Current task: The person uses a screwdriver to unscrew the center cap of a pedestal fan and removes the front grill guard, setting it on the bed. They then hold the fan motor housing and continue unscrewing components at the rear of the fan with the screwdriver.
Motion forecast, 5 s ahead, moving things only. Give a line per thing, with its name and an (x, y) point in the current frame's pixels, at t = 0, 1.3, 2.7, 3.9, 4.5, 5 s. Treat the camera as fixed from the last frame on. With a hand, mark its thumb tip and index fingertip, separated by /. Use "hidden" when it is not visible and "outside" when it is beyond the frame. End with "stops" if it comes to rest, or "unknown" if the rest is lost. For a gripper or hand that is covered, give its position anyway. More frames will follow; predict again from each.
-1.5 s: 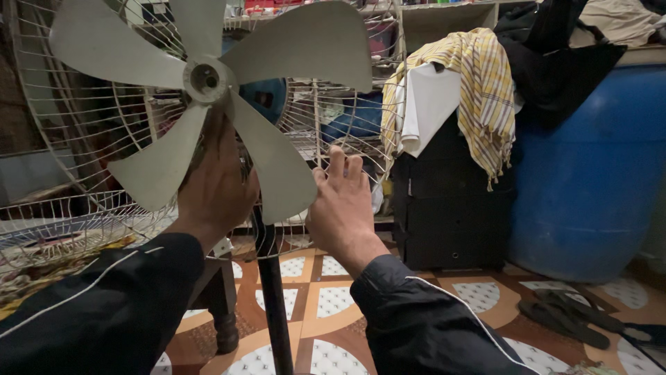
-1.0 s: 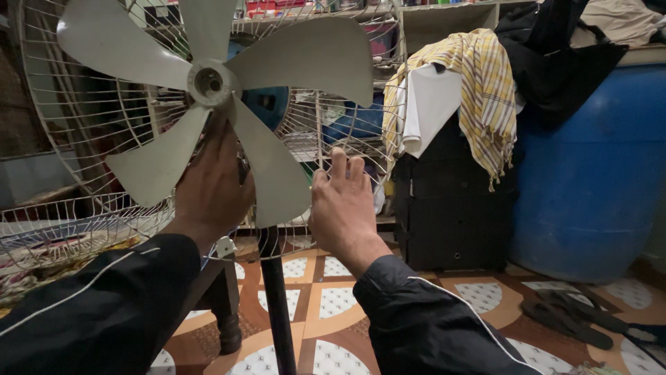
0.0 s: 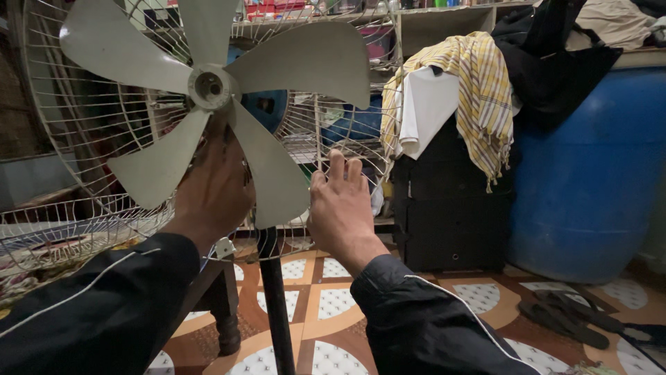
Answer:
pedestal fan with blue motor: (216, 104) (216, 104) (217, 107) (214, 123) stops
yellow-handled screwdriver: hidden hidden hidden (133, 267) (95, 271) (94, 274)
left hand: (251, 174)/(237, 128) (253, 182)/(231, 121) (255, 216)/(230, 163) (32, 245)/(11, 233) (29, 238)/(27, 236) (8, 301)/(16, 294)
right hand: (328, 208)/(324, 184) (327, 207)/(324, 185) (323, 204)/(324, 183) (137, 284)/(163, 277) (88, 282)/(111, 285) (90, 285)/(112, 283)

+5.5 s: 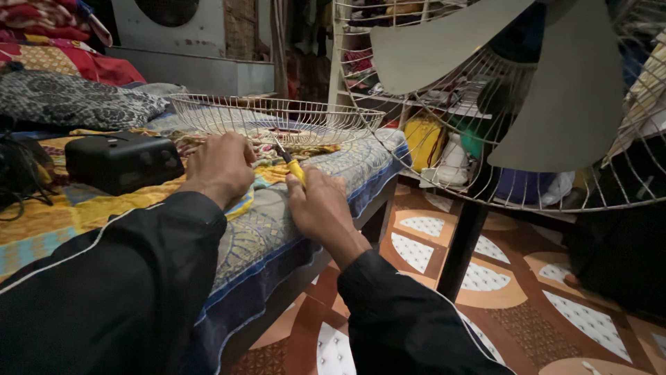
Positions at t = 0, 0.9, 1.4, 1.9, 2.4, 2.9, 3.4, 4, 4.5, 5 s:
pedestal fan with blue motor: (526, 47) (526, 47) (526, 47) (526, 47) (526, 47) (526, 47) (526, 47) outside (538, 3) outside
yellow-handled screwdriver: (295, 168) (300, 168) (405, 132) outside outside outside (604, 196) (492, 202) (497, 199) (531, 197)
left hand: (243, 168)/(250, 162) (243, 169)/(254, 165) (282, 121)/(276, 96) (391, 154)/(362, 99) (400, 164)/(366, 114) (394, 146)/(342, 99) (418, 142)/(387, 123) (410, 168)/(371, 125) (419, 172)/(381, 132) (428, 79)/(430, 85)
right hand: (292, 178)/(300, 179) (298, 172)/(303, 174) (391, 139)/(392, 151) outside outside outside (571, 188)/(555, 184) (456, 195)/(457, 202) (458, 198)/(478, 197) (483, 202)/(510, 201)

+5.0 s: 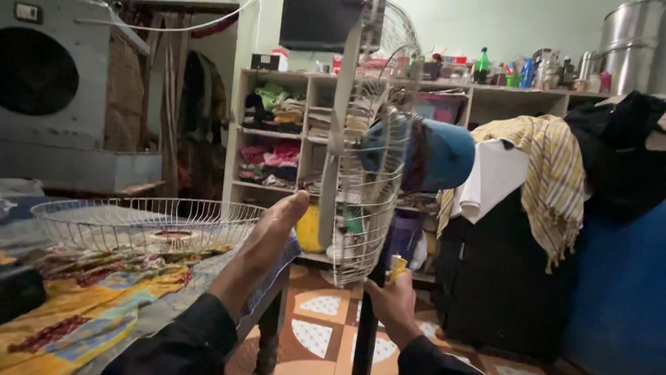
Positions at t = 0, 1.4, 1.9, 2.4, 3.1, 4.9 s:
pedestal fan with blue motor: (387, 154) hidden (376, 135) (374, 152) stops
left hand: (305, 194)/(310, 191) (270, 204)/(223, 162) (372, 205)/(362, 120) (328, 198)/(323, 120) (407, 145)/(374, 133) (382, 99)/(386, 129)

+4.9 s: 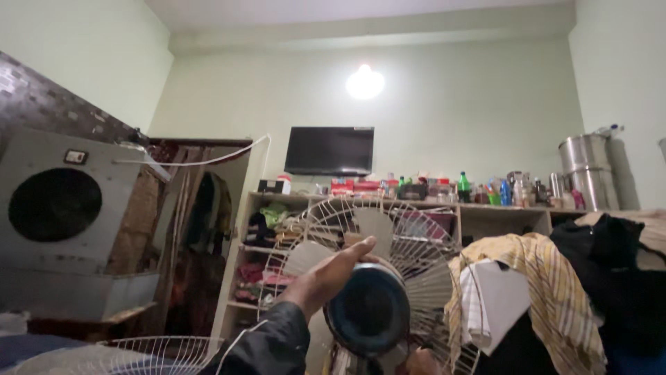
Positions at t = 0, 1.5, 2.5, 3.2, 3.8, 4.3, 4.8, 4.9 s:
pedestal fan with blue motor: (368, 302) (369, 306) (375, 320) (357, 320) (350, 324) (357, 307) stops
yellow-handled screwdriver: hidden (377, 263) (371, 279) (345, 276) (344, 281) (348, 268) (333, 249) (336, 249)
left hand: (374, 240)/(380, 263) (362, 302)/(354, 285) (371, 299)/(357, 288) (328, 296)/(334, 285) (325, 298)/(326, 293) (341, 294)/(336, 285) (346, 267)/(339, 263) (347, 270)/(340, 262)

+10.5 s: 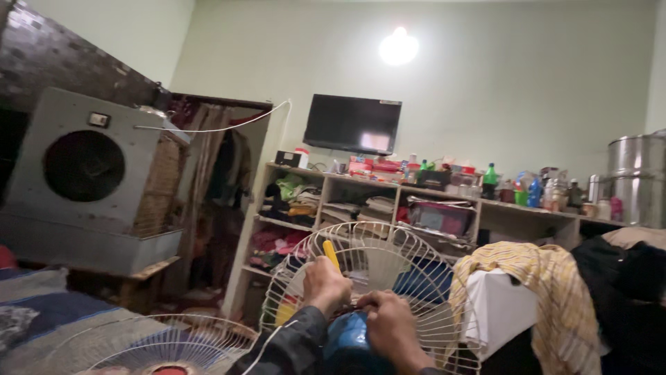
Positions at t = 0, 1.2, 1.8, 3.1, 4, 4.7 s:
yellow-handled screwdriver: (333, 258) (331, 247) hidden (343, 272) stops
left hand: (348, 283)/(335, 275) (340, 278)/(340, 240) (336, 280)/(323, 233) (346, 260)/(340, 252) (348, 264)/(339, 251) (350, 267)/(348, 255)

